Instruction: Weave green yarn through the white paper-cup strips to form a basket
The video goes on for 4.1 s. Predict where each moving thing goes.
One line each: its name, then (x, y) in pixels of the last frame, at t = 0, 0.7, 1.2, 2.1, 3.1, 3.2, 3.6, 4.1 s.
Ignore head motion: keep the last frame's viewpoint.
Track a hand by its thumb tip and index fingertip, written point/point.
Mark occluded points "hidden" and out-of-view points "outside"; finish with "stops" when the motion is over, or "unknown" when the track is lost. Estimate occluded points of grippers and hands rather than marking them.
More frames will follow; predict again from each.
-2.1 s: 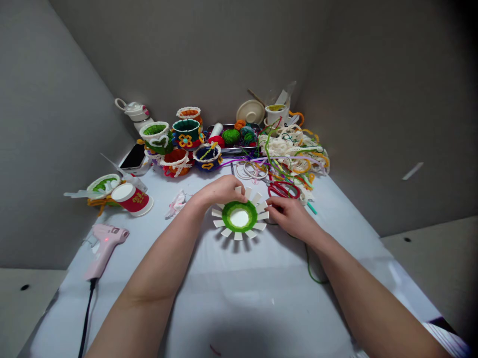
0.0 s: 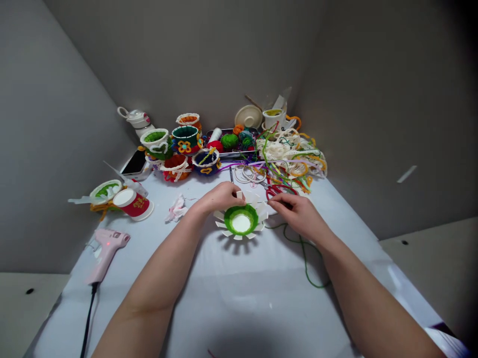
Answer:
long green yarn strand: (294, 240) (302, 247) (306, 270) (293, 240) (304, 266) (304, 267) (305, 272) (293, 240)
left hand: (244, 204)/(242, 204) (244, 203)/(241, 203) (246, 212)/(251, 198) (244, 206)/(240, 205) (238, 210)/(238, 205) (238, 211)/(239, 201) (246, 216)/(251, 209) (241, 203)/(239, 203)
right hand: (270, 203)/(268, 207) (271, 216)/(271, 223) (264, 225)/(257, 226) (267, 206)/(265, 210) (262, 219)/(258, 225) (262, 220)/(257, 225) (260, 221)/(256, 226) (267, 205)/(264, 208)

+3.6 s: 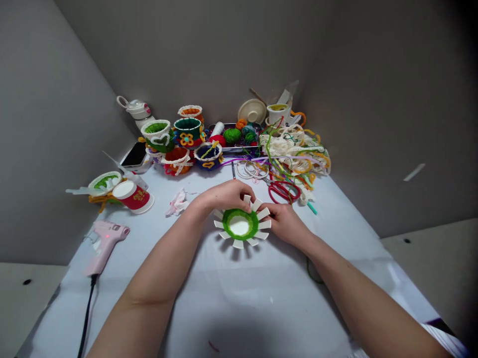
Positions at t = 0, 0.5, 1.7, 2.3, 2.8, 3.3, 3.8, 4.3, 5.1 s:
white slit paper cup with green weaving: (240, 224) (240, 214) (241, 212) (247, 219) (244, 225) (244, 218) (243, 215) (251, 220) (247, 219)
long green yarn strand: (308, 267) (297, 236) (297, 236) (308, 264) (308, 266) (296, 236) (296, 236) (307, 258) (307, 254)
left hand: (249, 211)/(254, 204) (244, 198)/(242, 198) (244, 196)/(241, 197) (239, 206)/(241, 203) (251, 209)/(250, 208) (248, 200)/(247, 200) (245, 198)/(243, 198) (240, 205)/(244, 204) (252, 201)/(248, 201)
right hand: (263, 217)/(259, 221) (271, 201)/(268, 204) (273, 207)/(272, 210) (267, 218)/(262, 220) (265, 221)/(259, 222) (273, 200)/(272, 206) (279, 204)/(276, 203) (270, 217)/(263, 219) (271, 210)/(263, 213)

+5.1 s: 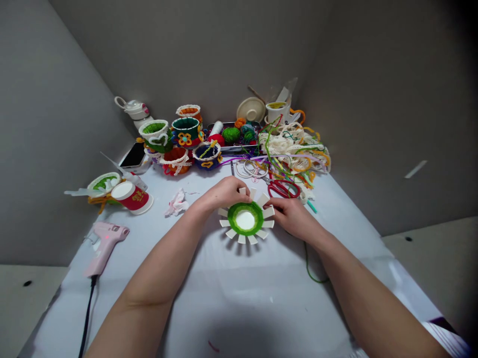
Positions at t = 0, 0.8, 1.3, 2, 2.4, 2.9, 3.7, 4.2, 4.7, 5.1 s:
long green yarn strand: (306, 254) (295, 234) (306, 258) (296, 236) (301, 241) (303, 252) (305, 260) (300, 241) stops
left hand: (250, 200)/(247, 200) (245, 197)/(242, 197) (243, 203)/(252, 193) (244, 201)/(242, 201) (245, 201)/(243, 201) (241, 199)/(239, 199) (252, 209)/(249, 208) (246, 198)/(241, 199) (243, 198)/(240, 199) (241, 207)/(244, 198)
right hand: (270, 210)/(263, 212) (278, 208)/(277, 213) (266, 218)/(264, 223) (268, 208)/(267, 212) (272, 204)/(270, 207) (269, 218)/(269, 224) (263, 220)/(262, 222) (275, 202)/(276, 208) (276, 210)/(275, 215) (264, 222)/(261, 224)

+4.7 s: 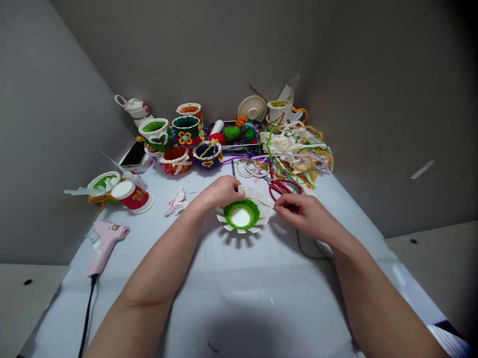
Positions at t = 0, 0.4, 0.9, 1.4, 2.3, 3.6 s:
white slit paper cup with green weaving: (241, 215) (245, 222) (241, 230) (243, 224) (245, 220) (243, 220)
left hand: (244, 198)/(240, 199) (242, 208)/(244, 198) (251, 215)/(251, 209) (247, 204)/(243, 205) (245, 203)/(252, 196) (246, 200)/(241, 202)
right hand: (277, 211)/(276, 216) (265, 223)/(261, 225) (263, 218)/(265, 223) (271, 205)/(271, 212) (268, 216)/(265, 221) (280, 208)/(278, 214)

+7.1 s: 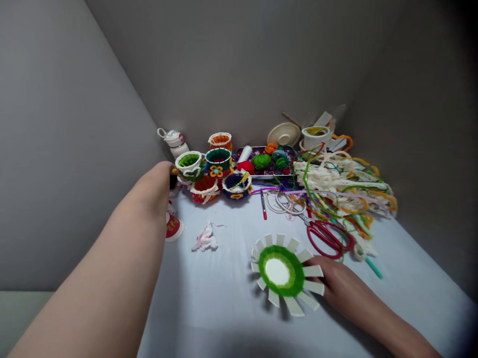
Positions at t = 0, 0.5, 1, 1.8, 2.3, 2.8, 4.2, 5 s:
white slit paper cup with green weaving: (281, 271) (281, 271) (279, 269) (277, 272) (278, 278) (276, 282) (281, 284) (284, 280)
long green yarn strand: hidden hidden hidden hidden hidden hidden (362, 325) (374, 335)
right hand: (305, 274)/(301, 273) (305, 275)/(301, 274) (305, 276)/(301, 279) (310, 276)/(306, 281) (309, 276)/(299, 279) (309, 275)/(298, 276) (323, 273)/(320, 272) (315, 273)/(305, 272)

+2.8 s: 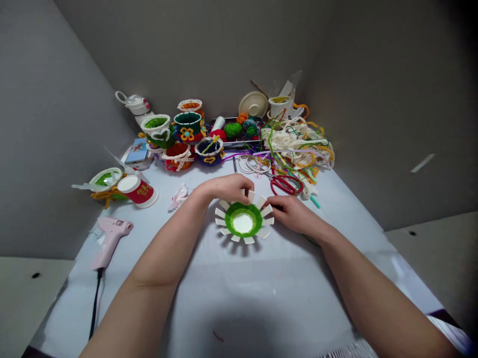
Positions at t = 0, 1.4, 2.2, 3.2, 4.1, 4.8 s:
long green yarn strand: hidden (299, 228) (309, 237) hidden (294, 222) (298, 224)
right hand: (269, 209)/(261, 214) (276, 201)/(275, 203) (273, 208)/(266, 210) (273, 210)/(268, 214) (279, 199)/(278, 203) (278, 206)/(279, 212)

